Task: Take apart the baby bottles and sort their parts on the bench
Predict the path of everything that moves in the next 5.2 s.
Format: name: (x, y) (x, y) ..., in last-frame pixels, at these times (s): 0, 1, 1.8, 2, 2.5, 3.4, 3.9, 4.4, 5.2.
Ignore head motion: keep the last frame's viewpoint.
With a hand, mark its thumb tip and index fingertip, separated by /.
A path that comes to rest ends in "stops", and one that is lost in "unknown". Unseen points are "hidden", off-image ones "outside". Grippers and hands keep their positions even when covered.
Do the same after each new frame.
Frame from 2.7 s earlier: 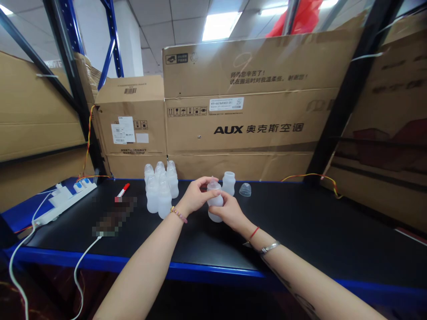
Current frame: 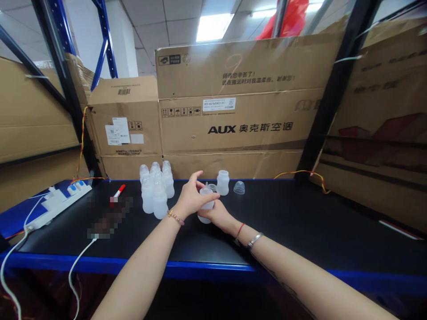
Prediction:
frosted baby bottle: (206, 210) (206, 211) (193, 201) (194, 199) (194, 201) (198, 208) (198, 208) (200, 207) (204, 205)
bottle collar with nipple: (207, 192) (207, 191) (192, 183) (192, 182) (194, 182) (203, 188) (201, 188) (203, 189) (206, 189)
clear dome cap: (239, 188) (239, 188) (239, 188) (239, 188) (237, 187) (205, 174) hidden hidden (204, 183)
left hand: (217, 196)/(202, 171) (220, 200)/(211, 182) (200, 185)/(193, 180) (200, 185)/(193, 180) (201, 186)/(194, 181) (211, 194)/(207, 184) (212, 191)/(203, 176) unknown
right hand: (198, 212)/(198, 205) (197, 210)/(197, 202) (247, 187)/(268, 184) (243, 180)/(265, 178) (233, 185)/(242, 187) (208, 168)/(212, 174) unknown

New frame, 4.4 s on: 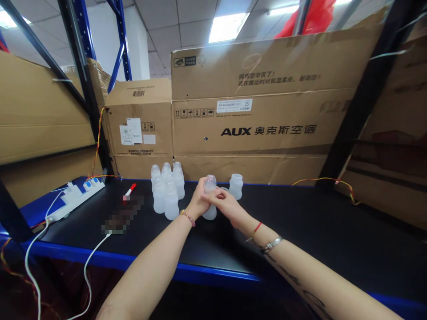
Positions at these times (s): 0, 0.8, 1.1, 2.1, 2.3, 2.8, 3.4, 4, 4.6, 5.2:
frosted baby bottle: (213, 210) (217, 209) (217, 206) (218, 209) (218, 210) (218, 206) (218, 208) (218, 207) (215, 203) (195, 194)
bottle collar with nipple: (216, 192) (219, 192) (218, 189) (219, 192) (220, 192) (219, 191) (219, 192) (219, 193) (211, 187) (196, 182)
clear dome cap: hidden (220, 186) (219, 185) (220, 188) (220, 188) (220, 185) (220, 187) (219, 185) (210, 181) (196, 177)

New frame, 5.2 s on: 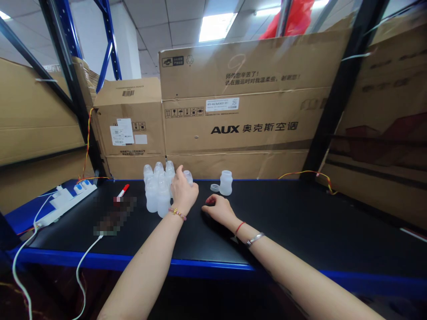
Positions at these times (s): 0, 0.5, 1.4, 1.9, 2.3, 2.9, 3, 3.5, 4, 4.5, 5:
frosted baby bottle: (187, 192) hidden hidden hidden (175, 197) stops
bottle collar with nipple: (188, 180) hidden hidden hidden (173, 183) stops
clear dome cap: (187, 175) (184, 177) hidden hidden (173, 178) stops
frosted baby bottle: (163, 204) (163, 204) (163, 204) (163, 204) (163, 204) (163, 204) (163, 204) (163, 204) (167, 207) (177, 193) (210, 198)
clear dome cap: (162, 183) (162, 183) (162, 183) (162, 183) (162, 183) (162, 183) (162, 183) (161, 183) (161, 182) (169, 171) (205, 180)
bottle collar with nipple: (163, 190) (163, 190) (163, 190) (163, 190) (163, 190) (163, 190) (163, 190) (166, 187) (169, 183) (173, 179) (206, 185)
left hand: (192, 184)/(182, 166) (186, 184)/(175, 164) (182, 187)/(178, 163) (183, 185)/(182, 163) (202, 189)/(206, 171) (200, 207)/(197, 195) (203, 199)/(203, 189) (173, 174)/(162, 166) (171, 188)/(162, 174) (182, 182)/(171, 164) (216, 186)/(204, 168)

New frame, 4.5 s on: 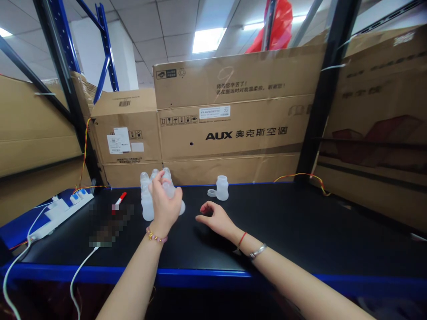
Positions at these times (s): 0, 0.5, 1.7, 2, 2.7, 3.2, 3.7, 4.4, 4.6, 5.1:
frosted baby bottle: (171, 200) (205, 205) (206, 218) (206, 217) (205, 212) (217, 206) (215, 209) (212, 213) (212, 213) (212, 207)
clear dome cap: (164, 179) (200, 186) (194, 192) (193, 191) (172, 181) (194, 192) (191, 199) hidden hidden hidden
bottle collar with nipple: (167, 187) (201, 191) hidden hidden (198, 202) (215, 189) (211, 192) (207, 197) stops
left hand: (177, 189)/(166, 172) (211, 192)/(199, 174) (204, 187)/(195, 184) (203, 186)/(194, 183) (181, 173)/(175, 175) (200, 196)/(193, 184) (194, 204)/(189, 188) (211, 195)/(211, 193) (211, 194)/(206, 194) (214, 201)/(213, 190)

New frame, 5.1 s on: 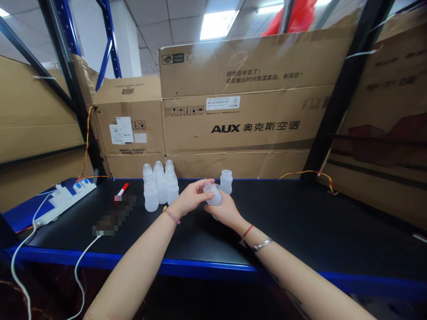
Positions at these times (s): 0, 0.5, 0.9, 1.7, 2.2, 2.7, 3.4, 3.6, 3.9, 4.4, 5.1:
frosted baby bottle: (216, 201) (215, 202) (214, 204) (211, 205) (211, 207) (211, 206) (211, 206) (210, 206) (210, 205) (213, 200) (222, 193)
left hand: (219, 195)/(218, 183) (219, 196)/(218, 184) (220, 197)/(215, 185) (222, 195)/(206, 188) (218, 197)/(216, 184) (219, 190)/(207, 185) (221, 190)/(211, 183) (223, 189)/(213, 180) (219, 191)/(218, 180) (218, 187)/(211, 178) (218, 196)/(211, 188)
right hand: (206, 206)/(207, 200) (205, 204)/(205, 199) (203, 205)/(203, 200) (201, 207)/(203, 204) (201, 205)/(201, 201) (207, 200)/(209, 195) (207, 200)/(209, 202) (208, 202)/(209, 203) (204, 200)/(207, 202) (206, 197)/(210, 198) (213, 202)/(229, 195)

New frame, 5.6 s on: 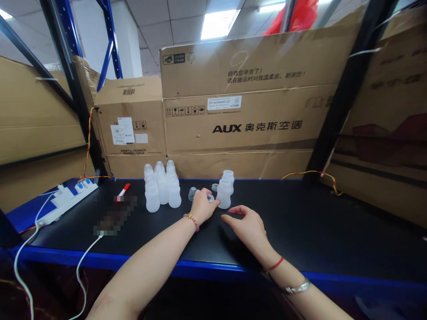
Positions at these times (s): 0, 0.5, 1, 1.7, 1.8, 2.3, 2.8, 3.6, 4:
bottle collar with nipple: (210, 197) (202, 187) (201, 199) (200, 197) (200, 199) (198, 200) (199, 202) (199, 206) (199, 209)
left hand: (219, 202)/(212, 194) (212, 195)/(211, 186) (205, 193)/(208, 191) (200, 192)/(205, 190) (201, 194)/(205, 191) (200, 202)/(201, 201) (201, 205)/(200, 204) (205, 202)/(203, 205) unknown
right hand: (225, 215)/(228, 213) (213, 201)/(211, 209) (205, 196)/(202, 205) (203, 193)/(203, 200) (202, 194)/(202, 201) (197, 197)/(202, 204) unknown

